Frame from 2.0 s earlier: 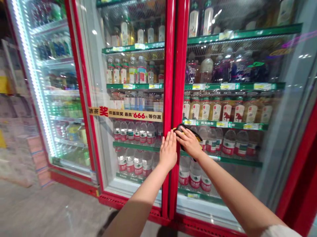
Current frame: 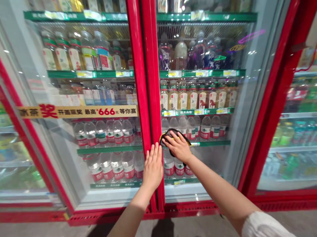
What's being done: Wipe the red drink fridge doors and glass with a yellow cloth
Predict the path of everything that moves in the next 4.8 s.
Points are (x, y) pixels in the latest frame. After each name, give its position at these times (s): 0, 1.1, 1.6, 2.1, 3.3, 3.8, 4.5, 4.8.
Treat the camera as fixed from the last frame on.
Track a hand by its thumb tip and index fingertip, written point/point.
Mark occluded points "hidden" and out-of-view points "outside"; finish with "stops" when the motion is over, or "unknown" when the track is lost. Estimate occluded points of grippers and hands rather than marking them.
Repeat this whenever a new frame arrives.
yellow cloth with black trim: (174, 140) (211, 135) (231, 136) (237, 143) (241, 147) (242, 140) (241, 145) (246, 126)
left hand: (158, 162)/(161, 146) (190, 161)/(197, 147) (203, 161)/(212, 148) (216, 160)/(226, 147) (232, 151)/(245, 139) (232, 145)/(245, 134) (229, 147)/(241, 136) (227, 147)/(239, 136)
right hand: (170, 146)/(163, 140) (208, 142)/(205, 133) (226, 140)/(225, 131) (232, 145)/(232, 136) (239, 147)/(240, 139) (241, 142)/(239, 133) (240, 147)/(239, 139) (246, 129)/(247, 120)

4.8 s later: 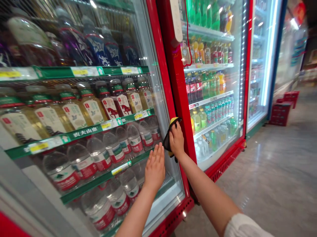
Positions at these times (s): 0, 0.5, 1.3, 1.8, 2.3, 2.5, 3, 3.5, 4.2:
yellow cloth with black trim: (172, 130) (175, 147) (180, 149) (174, 145) (170, 149) (176, 153) (175, 161) (166, 164) (132, 158)
left hand: (160, 162)/(164, 146) (160, 163)/(165, 148) (178, 161)/(184, 152) (172, 154)/(176, 143) (172, 157)/(176, 149) (181, 162)/(183, 153) (177, 169)/(178, 161) (164, 173)/(168, 164) (136, 172)/(136, 158)
right hand: (172, 133)/(171, 124) (173, 149)/(174, 140) (195, 144)/(183, 146) (195, 146)/(187, 145) (199, 146)/(191, 147) (199, 146)/(191, 147) (188, 151)/(181, 150) (181, 157)/(175, 156) (164, 170)/(158, 167)

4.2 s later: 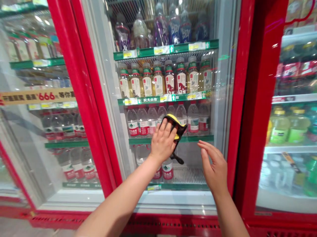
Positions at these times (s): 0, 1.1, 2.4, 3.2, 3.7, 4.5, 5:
yellow cloth with black trim: (174, 128) (140, 146) (131, 174) (124, 163) (120, 158) (130, 171) (140, 177)
left hand: (174, 142)/(177, 129) (144, 157)/(146, 146) (128, 183)/(133, 172) (123, 174)/(126, 161) (122, 168)/(123, 156) (135, 173)/(127, 166) (147, 180)/(143, 172)
right hand: (203, 151)/(197, 146) (172, 163)/(165, 149) (159, 172)/(151, 161) (158, 175)/(152, 166) (157, 175)/(148, 163) (164, 174)/(156, 166) (170, 172)/(162, 163)

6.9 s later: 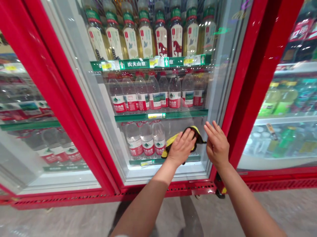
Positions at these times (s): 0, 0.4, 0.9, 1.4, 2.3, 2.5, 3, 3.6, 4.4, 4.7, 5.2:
yellow cloth with black trim: (182, 141) (171, 134) (178, 136) (177, 149) (192, 154) (189, 155) (195, 158) (195, 160) (198, 156) (197, 162) (200, 162)
left hand: (186, 148)/(193, 139) (175, 146)/(178, 131) (182, 146)/(187, 133) (183, 154)/(194, 146) (200, 160)/(209, 154) (199, 160)/(209, 157) (207, 165)/(216, 162) (207, 167)/(216, 163) (203, 159)/(214, 154) (203, 165)/(212, 161) (207, 166)/(216, 161)
right hand: (210, 139)/(204, 127) (216, 145)/(210, 132) (221, 147)/(217, 132) (227, 146)/(226, 131) (231, 150)/(226, 137) (229, 153)/(222, 144) (236, 155)/(228, 144) (242, 152)/(236, 140) (231, 156)/(223, 146) (224, 164)/(216, 156) (227, 168)/(219, 161)

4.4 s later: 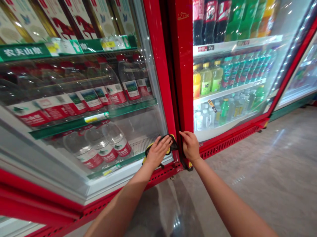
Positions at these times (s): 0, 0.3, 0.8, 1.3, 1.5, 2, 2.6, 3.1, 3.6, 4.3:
yellow cloth with black trim: (159, 148) (160, 153) (163, 152) (161, 153) (160, 154) (157, 151) (139, 153) (127, 156) (116, 163) (103, 180)
left hand: (165, 149)/(172, 142) (166, 155)/(173, 148) (170, 154)/(177, 146) (166, 155)/(173, 148) (163, 155)/(171, 149) (158, 154)/(165, 146) (136, 161)/(142, 150) (128, 165)/(130, 153) (118, 173)/(119, 160) (106, 187)/(100, 175)
right hand: (185, 139)/(177, 132) (181, 148)/(174, 143) (185, 150)/(178, 146) (184, 148)/(177, 147) (182, 149)/(176, 146) (174, 150)/(166, 147) (163, 153)/(152, 150) (148, 161)/(136, 161) (143, 168)/(127, 166) (134, 178)/(113, 178)

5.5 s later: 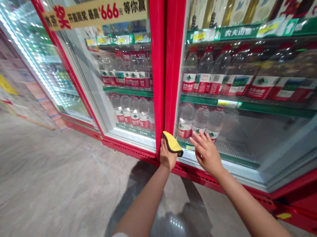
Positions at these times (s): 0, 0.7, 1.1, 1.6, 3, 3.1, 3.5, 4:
yellow cloth with black trim: hidden (169, 153) (168, 153) (174, 145) (189, 151) (187, 151) (192, 132) (181, 143)
right hand: (198, 150)/(188, 139) (188, 157)/(177, 149) (179, 159)/(171, 149) (177, 159)/(173, 147) (196, 136)/(193, 130) (190, 142)/(186, 135) (195, 135)/(190, 130) (180, 152)/(173, 148)

